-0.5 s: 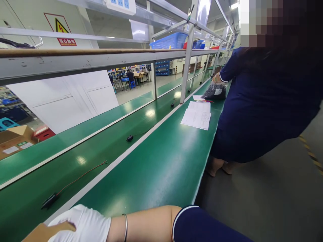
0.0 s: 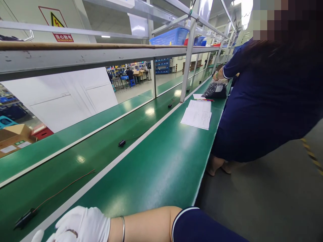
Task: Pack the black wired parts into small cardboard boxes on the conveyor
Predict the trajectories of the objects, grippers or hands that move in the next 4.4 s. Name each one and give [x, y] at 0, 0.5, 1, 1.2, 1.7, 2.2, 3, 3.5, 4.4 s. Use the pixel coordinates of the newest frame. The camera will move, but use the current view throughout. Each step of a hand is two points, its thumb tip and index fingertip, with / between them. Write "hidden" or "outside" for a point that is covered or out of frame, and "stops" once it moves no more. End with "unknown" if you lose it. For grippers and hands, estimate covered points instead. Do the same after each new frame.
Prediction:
small brown cardboard box: [72, 233] outside outside outside outside stops
black part with red wire: [122, 143] [122, 143] [122, 143] [122, 143] [81, 171] [50, 241] outside outside outside
right hand: outside/[48, 240] [63, 221]/[69, 203] [66, 238]/[61, 240] [89, 233]/[90, 237] [93, 169]/[94, 165] [72, 218]/[70, 209] [97, 204]/[98, 202] outside/[96, 240] outside/[84, 241]

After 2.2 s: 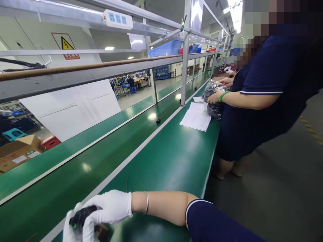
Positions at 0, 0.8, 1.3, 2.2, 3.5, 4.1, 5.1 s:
small brown cardboard box: [103, 233] [103, 233] [103, 233] [103, 233] [83, 236] [84, 238] [43, 213]
black part with red wire: [82, 217] [119, 241] outside outside outside hidden [46, 215]
left hand: [89, 211]/[70, 208] [126, 228]/[106, 206] unknown
right hand: [84, 220]/[81, 213] [106, 207]/[107, 206] outside outside [92, 240]/[91, 241] [98, 239]/[96, 240] outside/[56, 235]

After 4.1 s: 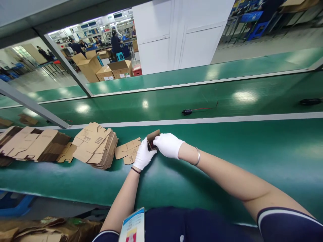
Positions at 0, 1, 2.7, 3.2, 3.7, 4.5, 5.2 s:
small brown cardboard box: [153, 140] [59, 113] stops
small brown cardboard box: [128, 151] [135, 147] [155, 139] [146, 125] [156, 131] [150, 138] [150, 138]
black part with red wire: [309, 102] [309, 102] [309, 102] [309, 102] [309, 102] [203, 106] [171, 131]
left hand: [156, 149]/[152, 137] [135, 131]/[136, 135] unknown
right hand: [159, 148]/[157, 147] [140, 136]/[141, 126] [149, 138]/[147, 134] [152, 131]/[153, 125] [152, 142]/[153, 143] [196, 111]/[195, 107] [188, 135]/[185, 137]

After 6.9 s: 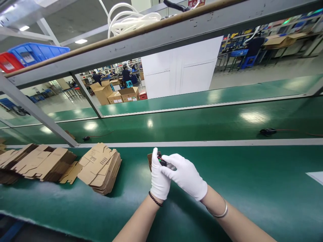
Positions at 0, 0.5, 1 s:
black part with red wire: [161, 159] [154, 162] hidden
right hand: [165, 163]/[160, 158] [158, 159]/[156, 160] [157, 167]/[155, 168]

